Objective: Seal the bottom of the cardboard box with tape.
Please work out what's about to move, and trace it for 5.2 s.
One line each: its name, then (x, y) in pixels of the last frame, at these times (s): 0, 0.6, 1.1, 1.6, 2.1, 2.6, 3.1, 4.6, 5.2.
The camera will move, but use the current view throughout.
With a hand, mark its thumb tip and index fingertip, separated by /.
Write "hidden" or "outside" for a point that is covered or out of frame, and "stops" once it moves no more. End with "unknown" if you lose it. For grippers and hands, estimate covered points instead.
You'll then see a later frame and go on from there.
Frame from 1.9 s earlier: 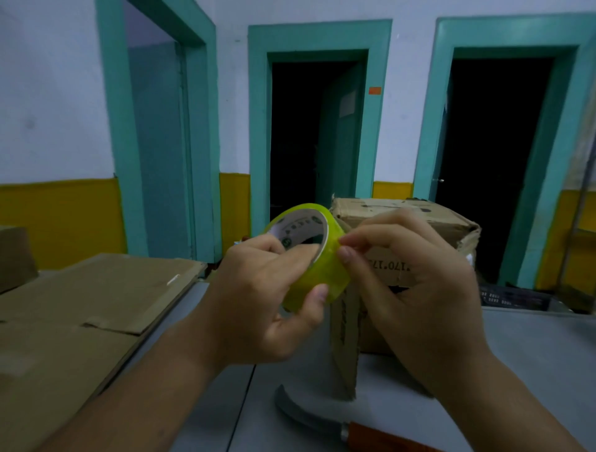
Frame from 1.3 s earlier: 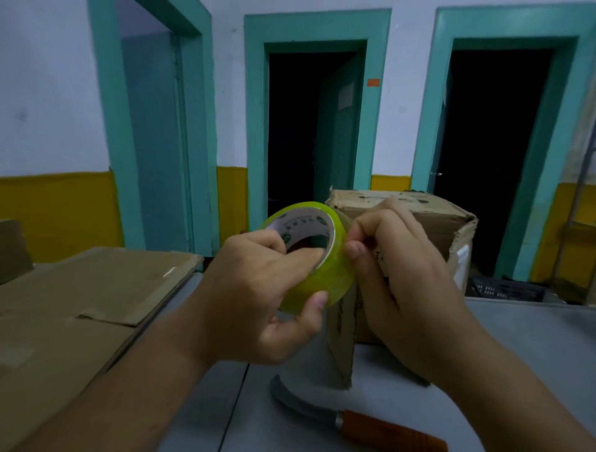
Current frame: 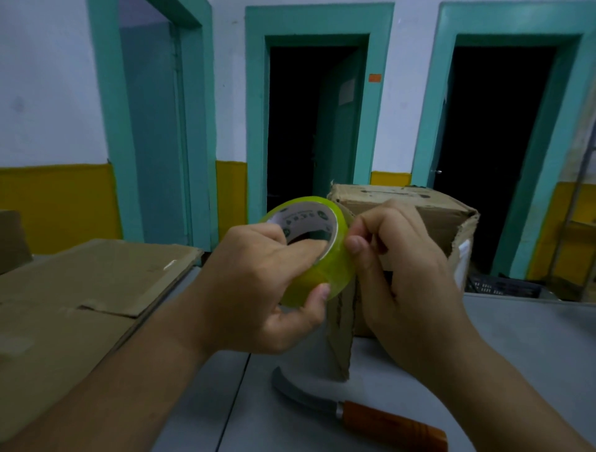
yellow packing tape roll: (313, 246) (310, 247) (313, 248) (311, 255) (314, 255) (314, 252) (289, 249) (231, 282) (333, 402)
left hand: (327, 275)/(318, 259) (328, 266)/(316, 264) (324, 266)/(308, 272) (321, 272)/(314, 269) (322, 267)/(318, 266) (328, 266)/(322, 266) (312, 253)/(279, 261) (252, 235)/(228, 266) (351, 342)/(330, 386)
right hand: (353, 236)/(352, 243) (352, 238)/(348, 232) (354, 234)/(349, 223) (347, 242)/(345, 236) (351, 246)/(349, 255) (355, 247)/(353, 237) (363, 241)/(378, 226) outside outside

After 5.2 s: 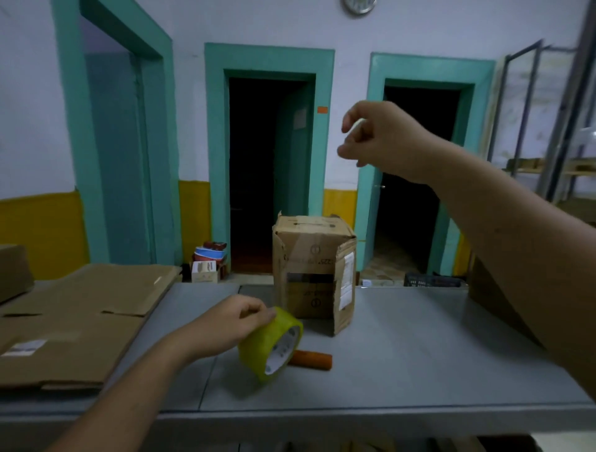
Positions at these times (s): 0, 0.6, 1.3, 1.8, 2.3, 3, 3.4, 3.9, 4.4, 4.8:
yellow packing tape roll: (271, 343) (296, 343) stops
small cardboard box with white label: (314, 272) (314, 272) (321, 275) (313, 271) (312, 269) (301, 237) (299, 231) (308, 230) (296, 219) (298, 221)
left hand: (277, 310)/(268, 333) (278, 283)/(261, 241) (353, 261)/(307, 222) (328, 259)/(306, 225) (323, 253)/(324, 221) (320, 200)/(313, 180) (320, 199)/(318, 161) (324, 195)/(312, 162) (316, 186)/(301, 159) (316, 185)/(301, 153)
right hand: (340, 151)/(343, 136) (322, 148)/(320, 133) (320, 157)/(318, 147) (317, 161)/(315, 152) (314, 161)/(309, 151) (311, 157)/(307, 139) (304, 157)/(306, 138) (302, 155)/(301, 137) (294, 158)/(297, 143) (296, 156)/(299, 163)

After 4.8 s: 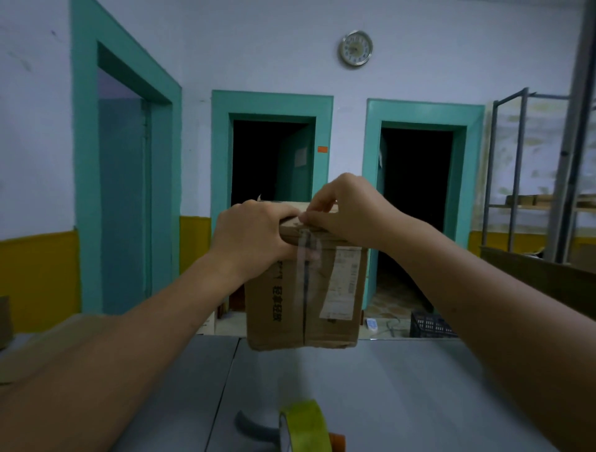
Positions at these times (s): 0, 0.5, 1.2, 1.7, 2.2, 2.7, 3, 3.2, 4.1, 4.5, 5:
yellow packing tape roll: (304, 430) (304, 430) (314, 366) (322, 386) (312, 384) (300, 367) (290, 335) (293, 336) (310, 335) (308, 338) (325, 316)
small cardboard box with white label: (304, 280) (296, 273) (306, 234) (310, 235) (309, 247) (296, 239) (291, 221) (297, 215) (286, 211) stops
left hand: (325, 244)/(308, 207) (314, 242)/(299, 201) (298, 191)/(294, 153) (312, 198)/(299, 152) (318, 210)/(321, 168) (314, 190)/(314, 167) (312, 180)/(311, 144) (317, 174)/(314, 135) (299, 162)/(292, 125) (297, 169)/(286, 135) (276, 164)/(271, 147)
right hand: (302, 212)/(306, 218) (316, 237)/(302, 212) (325, 179)/(316, 156) (328, 172)/(317, 154) (323, 179)/(311, 161) (354, 186)/(359, 183) (276, 368)/(293, 330) (275, 342)/(274, 333) (294, 332)/(293, 341) (291, 335)/(291, 344) (310, 321)/(311, 325)

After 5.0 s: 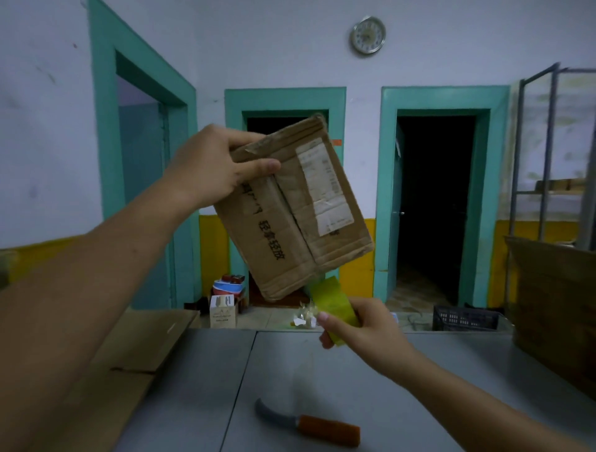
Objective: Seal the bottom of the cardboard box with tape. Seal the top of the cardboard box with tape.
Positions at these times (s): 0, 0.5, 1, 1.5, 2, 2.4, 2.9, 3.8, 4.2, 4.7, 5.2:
yellow packing tape roll: (333, 308) (356, 284) (332, 237) (305, 249) (294, 252) (313, 252) (311, 249) (314, 249) stops
small cardboard box with white label: (292, 209) (284, 282) (315, 294) (311, 330) (304, 334) (315, 321) stops
curved knife with wooden handle: (304, 425) (304, 425) (304, 425) (304, 425) (304, 425) (304, 425) (304, 425) (366, 273) (345, 266) (347, 272) (357, 273)
left hand: (281, 159)/(276, 142) (243, 272)/(244, 290) (271, 310)/(286, 319) (269, 353)/(258, 372) (307, 306)/(288, 271) (320, 300)/(301, 272) (318, 258)/(313, 245) (304, 242)/(324, 247) (307, 253)/(324, 247) (314, 261)/(330, 248) (310, 262)/(328, 249)
right hand: (320, 313)/(322, 318) (345, 298)/(354, 278) (318, 229)/(333, 205) (298, 243)/(301, 223) (286, 257)/(292, 223) (307, 255)/(312, 219) (311, 253)/(316, 222) (378, 276)/(367, 270) (357, 271)/(349, 260) (360, 276)/(351, 267) (368, 277)/(358, 267)

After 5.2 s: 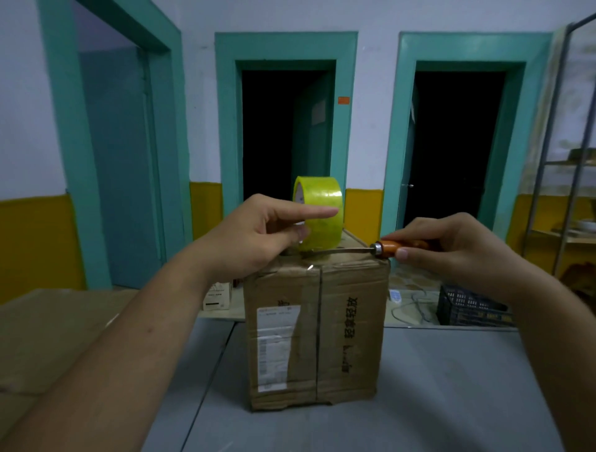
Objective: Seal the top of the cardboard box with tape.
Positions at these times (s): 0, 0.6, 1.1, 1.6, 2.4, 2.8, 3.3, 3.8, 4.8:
yellow packing tape roll: (319, 212) (310, 201) (304, 201) (304, 205) (306, 208) (319, 195) (365, 196) (369, 192) (351, 225)
curved knife with wooden handle: (381, 249) (421, 248) (358, 403) (336, 423) stops
left hand: (306, 230)/(336, 209) (301, 220)/(329, 195) (298, 219)/(323, 194) (296, 219)/(322, 196) (297, 218)/(321, 194) (309, 213)/(331, 185) (347, 230)/(377, 202) (360, 235)/(388, 188) (351, 272)/(331, 218)
right hand: (401, 255)/(382, 240) (445, 260)/(428, 240) (383, 393)/(365, 375) (332, 369)/(322, 361) (313, 305)/(305, 253) (367, 251)/(363, 248) (368, 244)/(357, 240) (397, 245)/(379, 246) (424, 243)/(415, 252)

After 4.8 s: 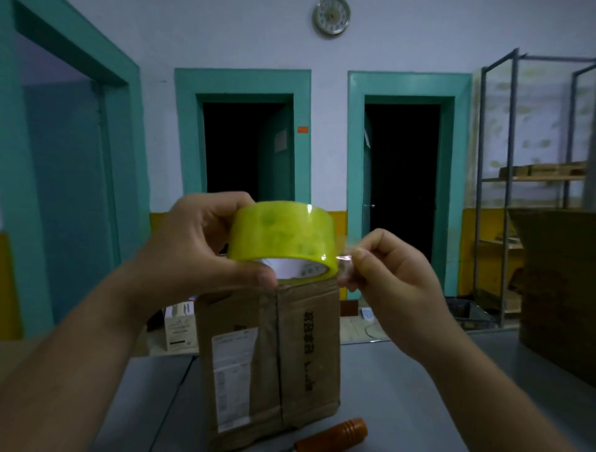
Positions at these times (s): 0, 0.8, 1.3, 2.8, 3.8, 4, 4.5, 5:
yellow packing tape roll: (283, 242) (156, 292) (92, 332) (150, 302) (157, 302) (156, 303) (159, 304) (148, 301)
small cardboard box with white label: (270, 359) (270, 359) (270, 359) (270, 359) (270, 359) (270, 359) (269, 351) (259, 351)
left hand: (280, 286)/(268, 237) (173, 278)/(164, 289) (142, 314)/(70, 344) (187, 298)/(153, 306) (186, 305)/(162, 304) (184, 308)/(162, 305) (184, 311)/(165, 307) (172, 308)/(158, 302)
right hand: (358, 255)/(353, 264) (341, 256)/(333, 269) (352, 260)/(347, 262) (351, 270)/(347, 272) (336, 268)/(336, 269) (333, 270)/(326, 272) (331, 269)/(316, 283) (328, 269)/(308, 281)

